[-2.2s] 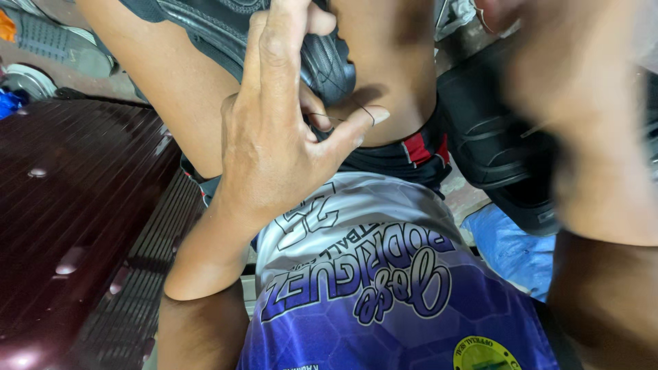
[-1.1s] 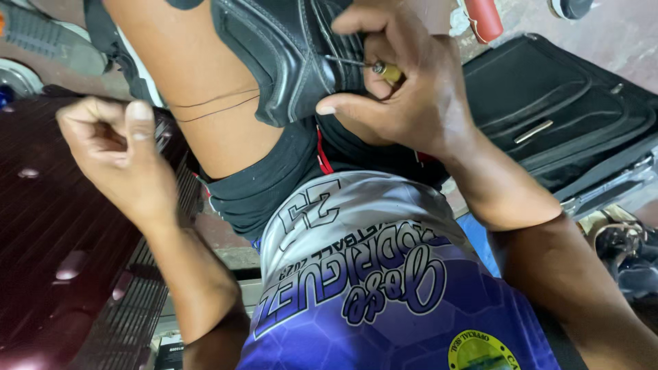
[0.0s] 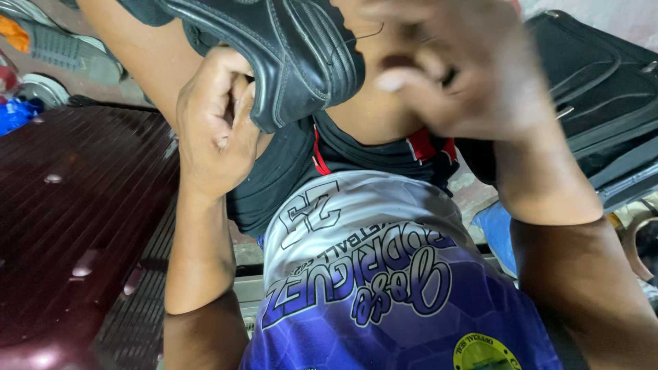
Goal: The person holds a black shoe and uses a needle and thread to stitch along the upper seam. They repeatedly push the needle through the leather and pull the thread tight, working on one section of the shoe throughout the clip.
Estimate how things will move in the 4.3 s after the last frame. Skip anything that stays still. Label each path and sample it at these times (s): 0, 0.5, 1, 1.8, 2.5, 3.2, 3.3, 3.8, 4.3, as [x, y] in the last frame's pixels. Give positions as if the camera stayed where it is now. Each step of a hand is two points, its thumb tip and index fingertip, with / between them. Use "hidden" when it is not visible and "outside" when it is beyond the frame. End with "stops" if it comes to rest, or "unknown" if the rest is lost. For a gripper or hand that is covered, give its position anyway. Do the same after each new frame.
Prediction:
black leather shoe: [288, 51] [296, 53] [273, 24] [294, 51] [343, 83] [344, 83] [342, 83] [329, 80] [319, 72]
stitching awl with yellow handle: [407, 28] [463, 21] [354, 20] hidden hidden hidden hidden hidden hidden
black thread: [368, 34] [390, 52] hidden hidden hidden [489, 26] [489, 26] [435, 24] [390, 23]
left hand: [263, 86]/[255, 85] [277, 84]/[267, 89] [297, 92]/[281, 109] [353, 124]/[322, 120] [366, 276]/[316, 256] [312, 103]/[292, 115] [310, 100]/[294, 114] [283, 145]/[259, 137] [293, 61]/[281, 69]
right hand: [388, 72]/[395, 37] [394, 62]/[408, 74] [300, 4]/[338, 38] [467, 12]/[446, 3] [434, 86]/[370, 31] [433, 77]/[379, 32] [433, 70]/[378, 31] [386, 75]/[361, 21] [498, 41]/[499, 20]

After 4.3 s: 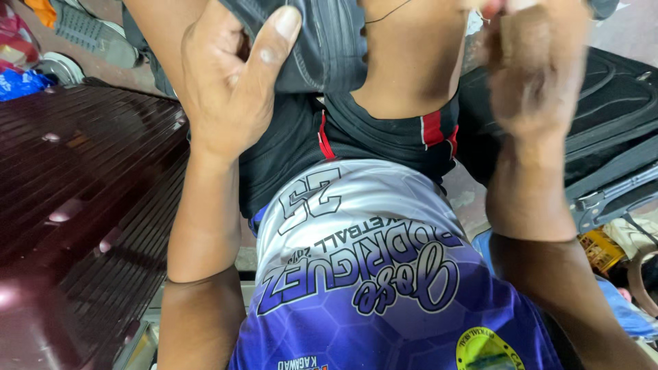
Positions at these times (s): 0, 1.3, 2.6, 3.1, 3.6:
black leather shoe: [314, 41] [293, 20] [307, 38] [313, 41] [312, 35]
stitching awl with yellow handle: hidden hidden [365, 53] [418, 40] [470, 28]
left hand: [289, 24]/[277, 37] [309, 25]/[299, 26] [296, 54]/[293, 53] [300, 70]/[283, 83] [300, 42]/[297, 45]
right hand: [492, 29]/[493, 9] [361, 55]/[349, 43] [373, 66]/[388, 54] [372, 74]/[383, 51] [438, 37]/[472, 10]

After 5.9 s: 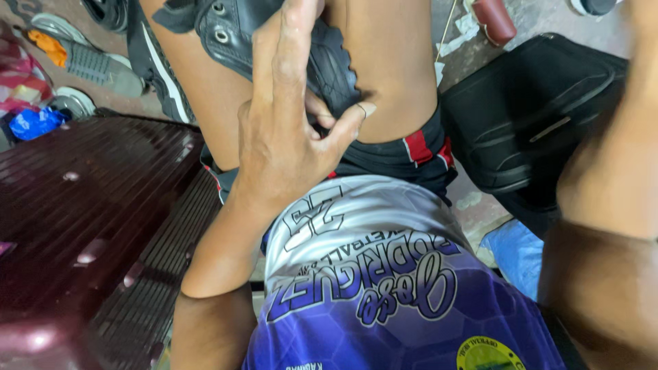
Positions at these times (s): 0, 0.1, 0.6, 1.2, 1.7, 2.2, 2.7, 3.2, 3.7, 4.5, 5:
black leather shoe: [252, 41] [248, 45] [285, 53] [282, 49] [298, 64] [298, 69] [296, 47] [282, 13] [292, 46] [290, 49] [324, 70]
stitching awl with yellow handle: hidden hidden [410, 74] [364, 82] [410, 90] [397, 76] [378, 58] [373, 18] hidden hidden [416, 67]
black thread: [362, 110] [359, 108] [374, 74] [230, 105] [216, 72] [213, 77] [218, 71] [222, 65] [384, 55] [417, 44] [222, 108]
left hand: [356, 111]/[291, 19] [351, 114]/[289, 19] [266, 90]/[239, 77] [145, 93]/[126, 141] [288, 102]/[275, 106] [282, 90]/[272, 96] [312, 106]/[306, 102] [304, 82]/[298, 90] [313, 88]/[296, 94] [319, 84]/[298, 98] [155, 140]/[172, 145]
right hand: [577, 14]/outside [510, 45]/[503, 18] [411, 70]/[393, 25] [306, 111]/[339, 48] [391, 128]/[368, 17] [368, 95]/[388, 71] [341, 54]/[364, 72] [337, 1]/[353, 31] [443, 70]/[416, 58] [347, 92]/[346, 75] [397, 66]/[406, 68]

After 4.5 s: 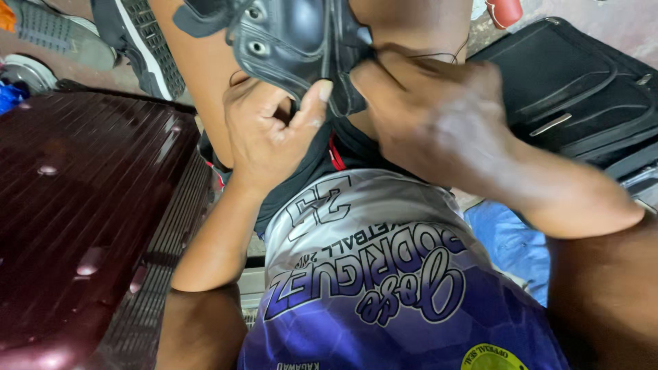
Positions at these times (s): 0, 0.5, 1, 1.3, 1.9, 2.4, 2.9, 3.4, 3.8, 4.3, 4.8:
black leather shoe: [298, 46] [333, 69] [380, 54] [369, 55] [359, 51] [426, 28] [394, 53] [344, 60] [333, 74] [333, 72] [326, 80]
stitching awl with yellow handle: hidden [430, 72] [489, 58] [476, 62] [474, 58] [486, 41] [481, 45] [454, 75] [382, 92] [407, 83] [397, 95]
black thread: [437, 56] [232, 116] [155, 195] [175, 183] [222, 115] [334, 73] [370, 75] hidden hidden hidden [421, 76]
left hand: [328, 84]/[306, 98] [152, 142]/[171, 146] outside outside/[165, 364] [352, 126]/[342, 109] [273, 107]/[303, 108] [329, 105]/[313, 74] [342, 104]/[336, 83] [327, 105]/[320, 103] [338, 107]/[323, 110] [404, 147]/[394, 129]
right hand: [361, 99]/[363, 83] [410, 70]/[420, 73] [445, 44]/[459, 47] [437, 55]/[453, 61] [436, 49]/[454, 54] [472, 29]/[494, 23] [468, 40]/[490, 27] [418, 68]/[434, 69] [391, 98]/[402, 94] [414, 95]/[452, 71] [451, 114]/[474, 98]

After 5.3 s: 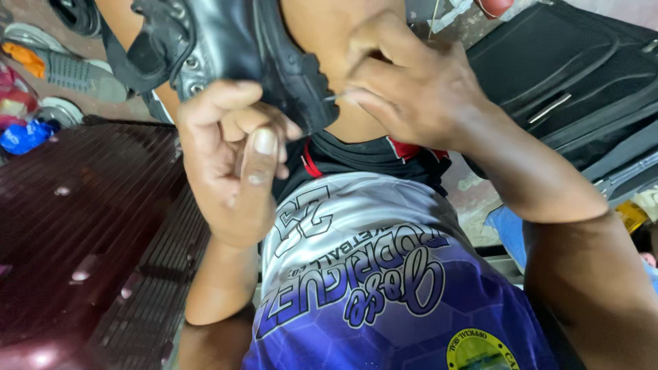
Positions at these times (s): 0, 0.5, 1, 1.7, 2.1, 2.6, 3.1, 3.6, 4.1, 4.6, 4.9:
black leather shoe: [231, 51] [227, 54] [221, 75] [266, 1] [280, 59] [268, 66] [268, 82] [263, 85] [266, 80] stops
stitching awl with yellow handle: [337, 97] [341, 106] [344, 114] [346, 85] [354, 91] [346, 95] [368, 110] [374, 96] [358, 70] [365, 55] [394, 68]
black thread: [340, 105] [307, 151] [331, 137] [241, 128] [199, 124] [385, 23] [367, 39] [350, 103] [367, 67] [392, 14] [325, 88]
left hand: [270, 123]/[249, 76] [342, 139]/[260, 49] [333, 136]/[251, 59] [251, 105]/[234, 136] [169, 135]/[162, 136] [275, 115]/[241, 132] [260, 109]/[241, 143] [263, 125]/[260, 111] [270, 123]/[241, 139] [266, 118]/[233, 142] [245, 119]/[240, 136]
right hand: [352, 107]/[369, 85] [385, 76]/[393, 72] [379, 104]/[368, 71] [306, 112]/[323, 52] [312, 114]/[329, 60] [308, 123]/[324, 68] [361, 147]/[351, 49] [362, 112]/[375, 94] [326, 91]/[340, 95] [328, 58]/[360, 90] [398, 33]/[378, 49]

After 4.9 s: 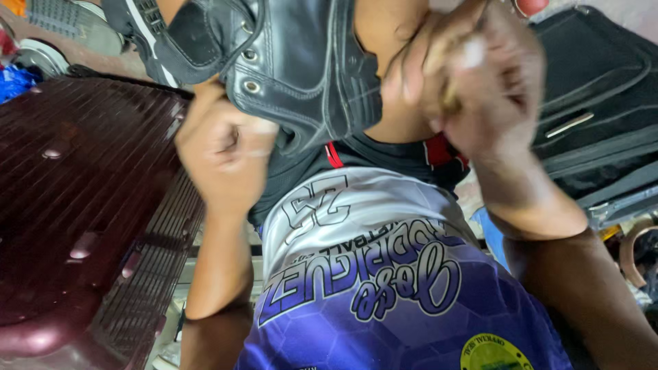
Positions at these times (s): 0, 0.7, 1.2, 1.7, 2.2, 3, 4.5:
black leather shoe: [288, 67] [289, 72] [286, 66] [280, 71] [298, 86] [281, 81] [277, 81]
stitching awl with yellow handle: [454, 87] [410, 128] [355, 95] [346, 92] [398, 94] [348, 95] [417, 85]
black thread: [365, 95] [445, 69] [445, 69] [445, 69] [347, 85] [205, 108] [390, 82]
left hand: [262, 114]/[253, 131] [309, 116]/[288, 104] [317, 113]/[273, 148] [314, 124]/[302, 106] [219, 121]/[244, 110] [294, 110]/[297, 97] [355, 156]/[336, 144]
right hand: [471, 49]/[437, 60] [389, 110]/[376, 98] [386, 116]/[368, 88] [356, 97]/[368, 93] [372, 92]/[383, 93] [352, 96]/[368, 93] [420, 105]/[470, 101]

